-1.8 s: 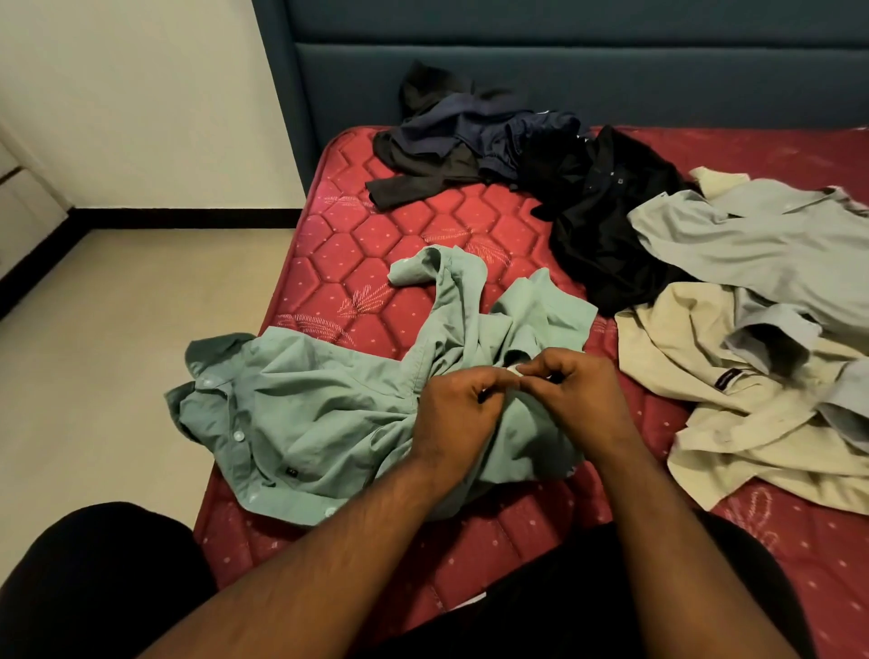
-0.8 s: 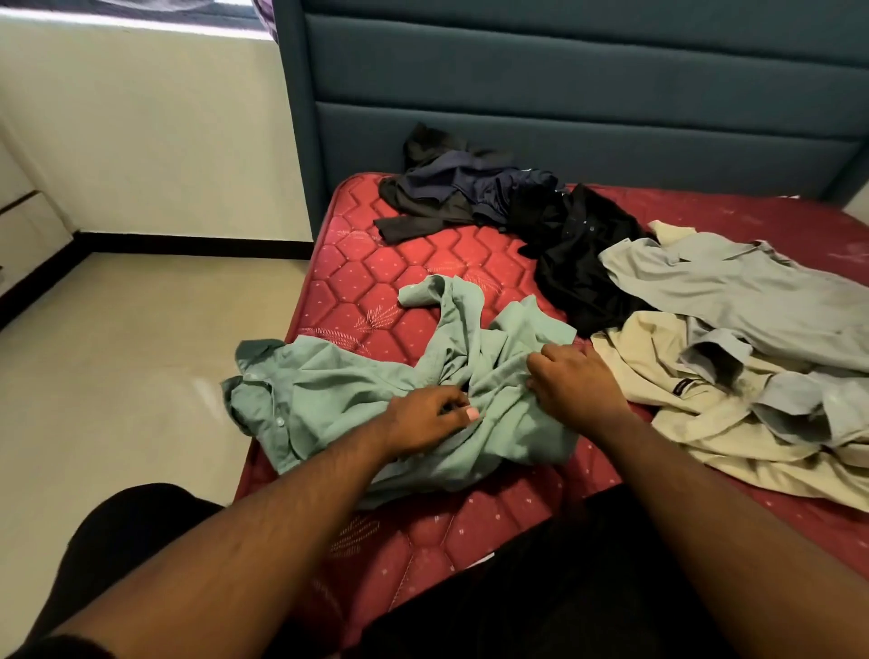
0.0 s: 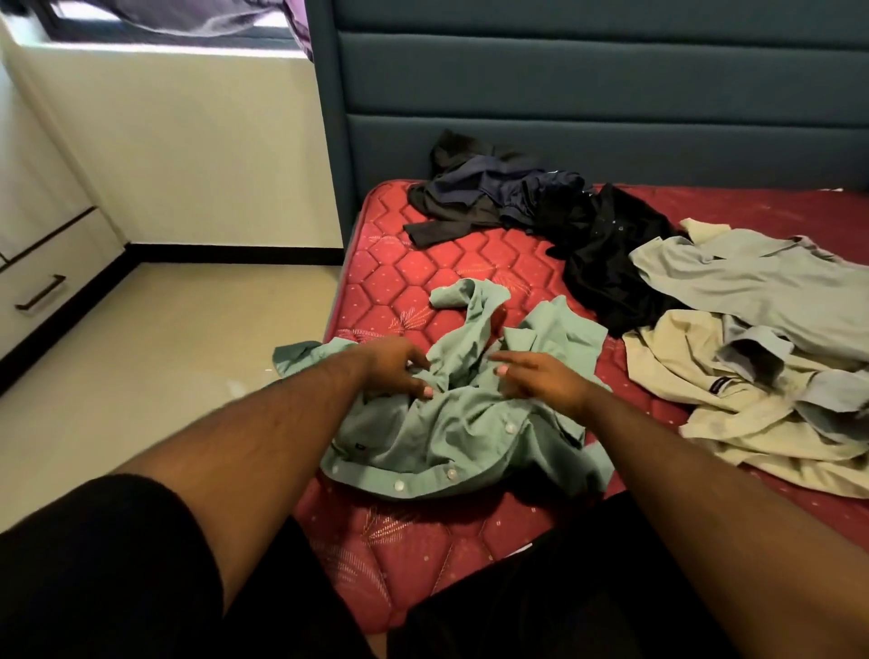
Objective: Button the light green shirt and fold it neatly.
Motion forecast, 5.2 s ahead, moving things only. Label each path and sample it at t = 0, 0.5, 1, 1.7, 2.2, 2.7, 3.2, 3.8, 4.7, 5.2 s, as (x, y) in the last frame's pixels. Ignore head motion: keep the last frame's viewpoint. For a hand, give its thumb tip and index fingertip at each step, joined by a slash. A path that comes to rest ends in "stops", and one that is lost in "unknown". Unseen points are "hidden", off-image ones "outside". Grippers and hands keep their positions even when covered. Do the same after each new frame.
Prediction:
light green shirt: (455, 414) (453, 279) (514, 194) (483, 322) (483, 316) (488, 318) (479, 270) (490, 206) (523, 46) (576, 185)
left hand: (430, 394)/(426, 369) (392, 56)/(406, 43) (406, 225)/(401, 221) (400, 352)/(396, 355) (399, 351)/(406, 340) (407, 334)/(387, 341) (365, 263)/(380, 241) (363, 218)/(337, 214) outside (420, 289)/(399, 249)
right hand: (496, 377)/(485, 363) (572, 137)/(557, 127) (584, 277)/(582, 251) (524, 401)/(541, 414) (553, 399)/(572, 409) (549, 414)/(559, 394) (628, 264)/(617, 260) (743, 186)/(739, 170) outside (685, 278)/(710, 252)

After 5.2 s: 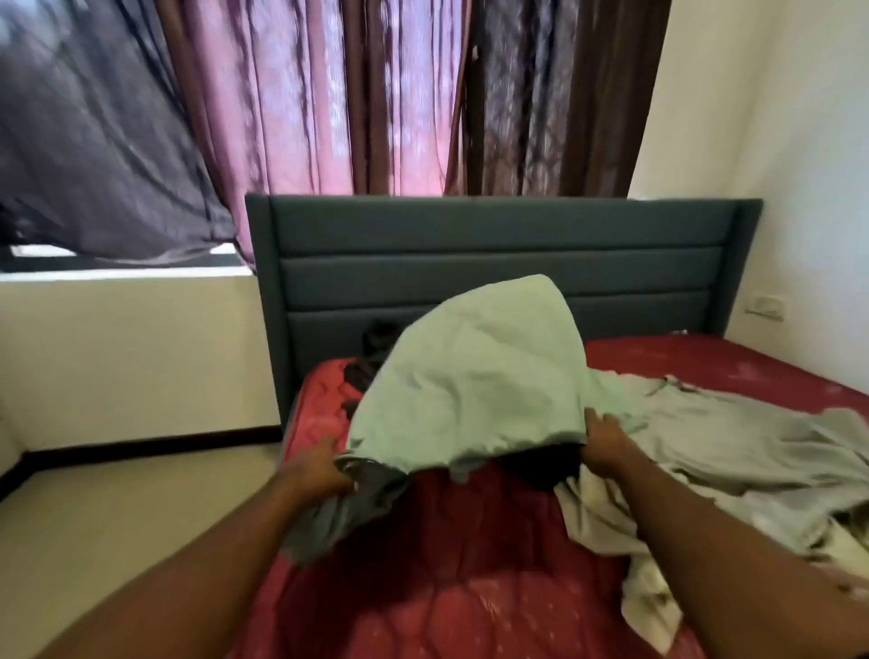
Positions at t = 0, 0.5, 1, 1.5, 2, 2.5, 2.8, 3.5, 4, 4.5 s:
light green shirt: (475, 380) (452, 492) (447, 498) (449, 501) (437, 501) (441, 499) (450, 494) (450, 514) (445, 524) (448, 511)
left hand: (354, 491)/(333, 451) (315, 612)/(332, 556) (375, 621)/(361, 594) (356, 602)/(350, 624) (251, 574)/(246, 554) (395, 611)/(409, 572) (402, 652)/(411, 595) (384, 645)/(402, 618) outside/(410, 642) (289, 509)/(272, 516)
right hand: (577, 442)/(590, 417) (484, 624)/(487, 576) (418, 593)/(400, 595) (435, 621)/(425, 606) (454, 620)/(455, 620) (600, 591)/(607, 575) (667, 614)/(684, 605) (651, 587)/(655, 578) (595, 585)/(592, 559) (416, 560)/(422, 549)

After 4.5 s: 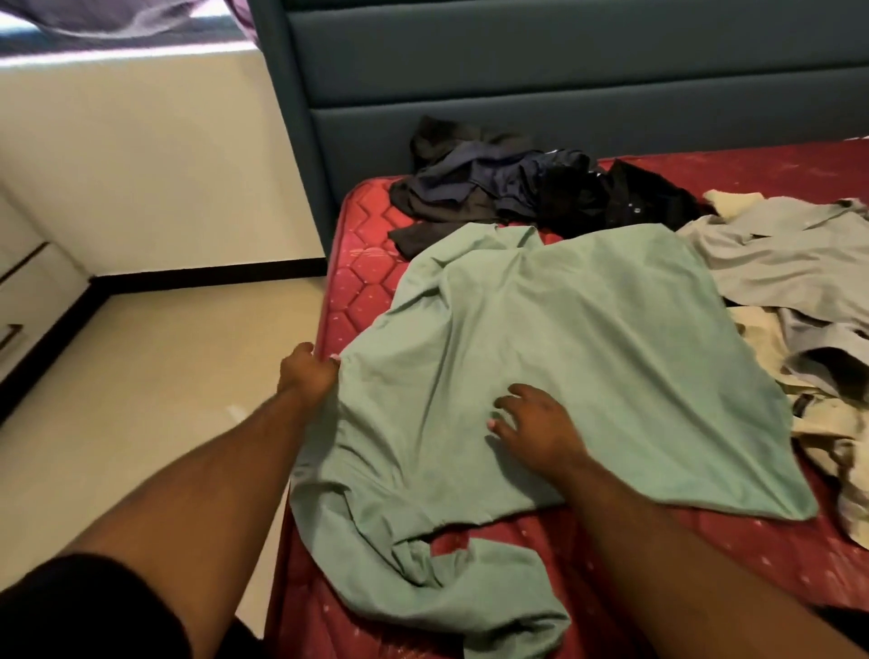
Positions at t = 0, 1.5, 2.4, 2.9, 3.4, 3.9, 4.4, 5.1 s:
light green shirt: (530, 367) (506, 368) (504, 384) (502, 376) (526, 335) (510, 337) (516, 351) (510, 354)
left hand: (335, 354)/(317, 359) (461, 449)/(448, 403) (489, 575)/(480, 504) (594, 477)/(577, 426) (627, 348)/(618, 318) (629, 358)/(610, 337) (633, 362)/(621, 328) (634, 366)/(621, 327)
right hand: (489, 421)/(495, 406) (572, 439)/(592, 398) (816, 485)/(824, 480) (695, 435)/(689, 416) (685, 301)/(699, 295) (648, 316)/(639, 305) (665, 302)/(691, 286) (676, 296)/(700, 287)

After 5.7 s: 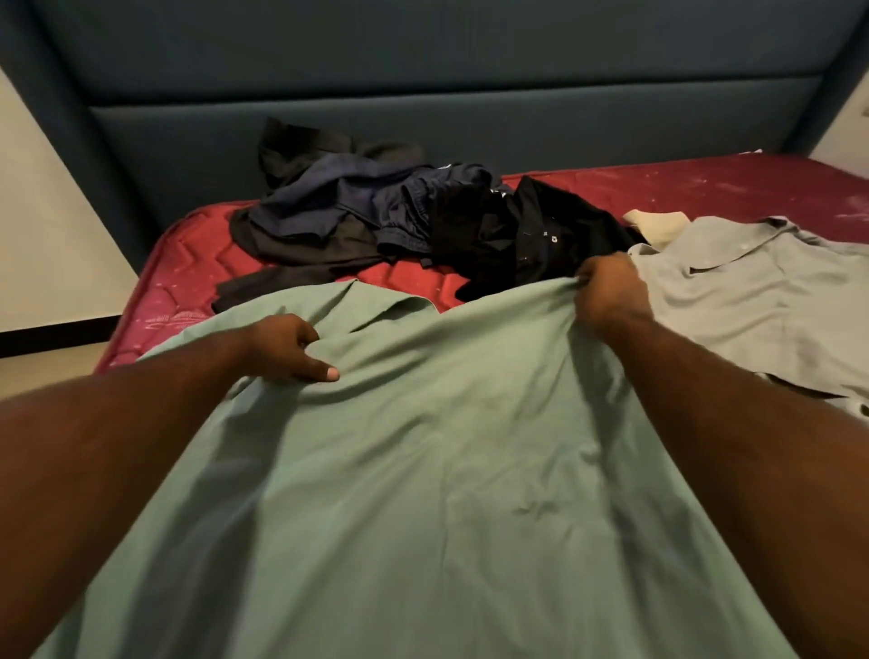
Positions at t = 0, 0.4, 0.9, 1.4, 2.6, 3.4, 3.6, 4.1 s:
light green shirt: (394, 476) (397, 481) (379, 515) (384, 533) outside (361, 534) (330, 620) (254, 605)
left hand: (336, 376)/(319, 359) (317, 375)/(294, 312) (390, 445)/(370, 382) (431, 584)/(405, 485) outside outside/(145, 587) outside outside
right hand: (594, 290)/(583, 278) (589, 306)/(591, 266) (458, 465)/(477, 394) (661, 546)/(669, 464) outside outside outside (160, 273)/(271, 237)

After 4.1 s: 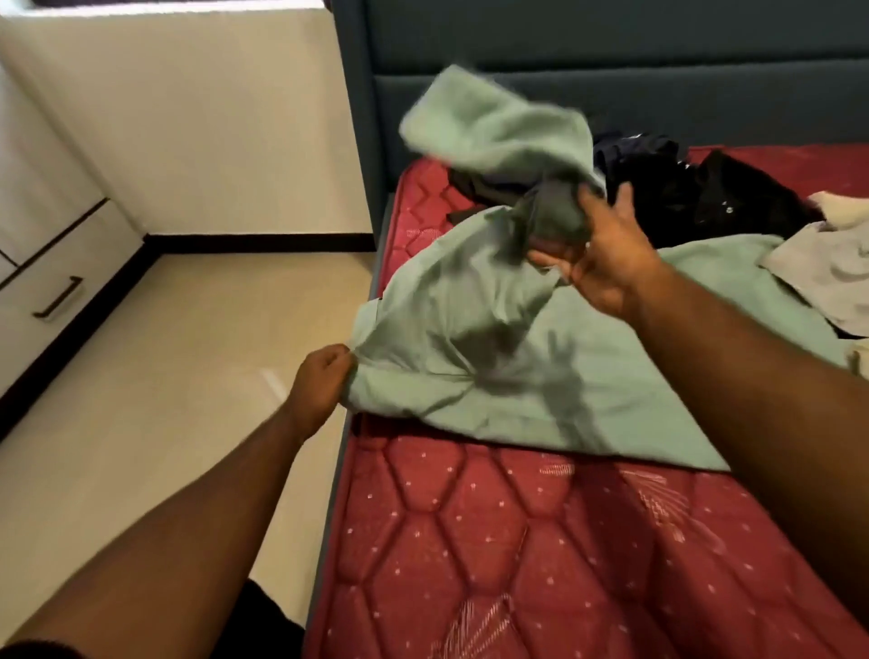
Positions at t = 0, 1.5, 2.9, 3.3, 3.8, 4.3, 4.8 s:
light green shirt: (563, 353) (594, 336) (594, 331) (560, 340) (558, 339) (556, 334) (587, 331)
left hand: (350, 361)/(343, 377) (594, 413)/(589, 380) (407, 406)/(400, 379) (361, 405)/(356, 381) (347, 374)/(351, 345) (459, 415)/(461, 403) (591, 415)/(591, 398)
right hand: (572, 188)/(597, 178) (678, 406)/(687, 385) (634, 424)/(655, 386) (478, 439)/(482, 395) (483, 449)/(476, 402) (465, 443)/(479, 396) (597, 425)/(598, 380)

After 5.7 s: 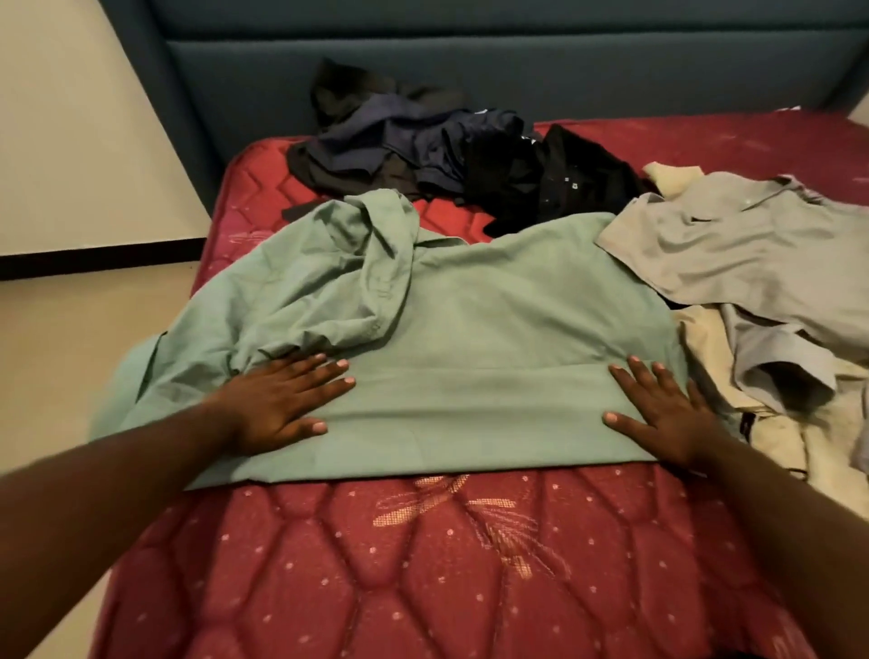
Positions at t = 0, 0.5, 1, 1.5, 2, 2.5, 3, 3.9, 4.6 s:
light green shirt: (428, 347) (402, 348) (398, 349) (399, 348) (400, 360) (396, 360) (391, 353) stops
left hand: (324, 418)/(345, 372) (279, 376)/(289, 370) (228, 341)/(233, 322) (232, 336)/(239, 334) (231, 364)/(243, 350) (263, 414)/(257, 389) (259, 409)/(254, 391) (254, 411)/(256, 391) (262, 435)/(273, 388)
right hand: (609, 415)/(615, 365) (414, 352)/(404, 324) (391, 390)/(386, 369) (390, 282)/(392, 279) (542, 378)/(555, 359) (398, 343)/(394, 287) (568, 342)/(561, 340) (547, 339)/(577, 325) (522, 316)/(535, 315)

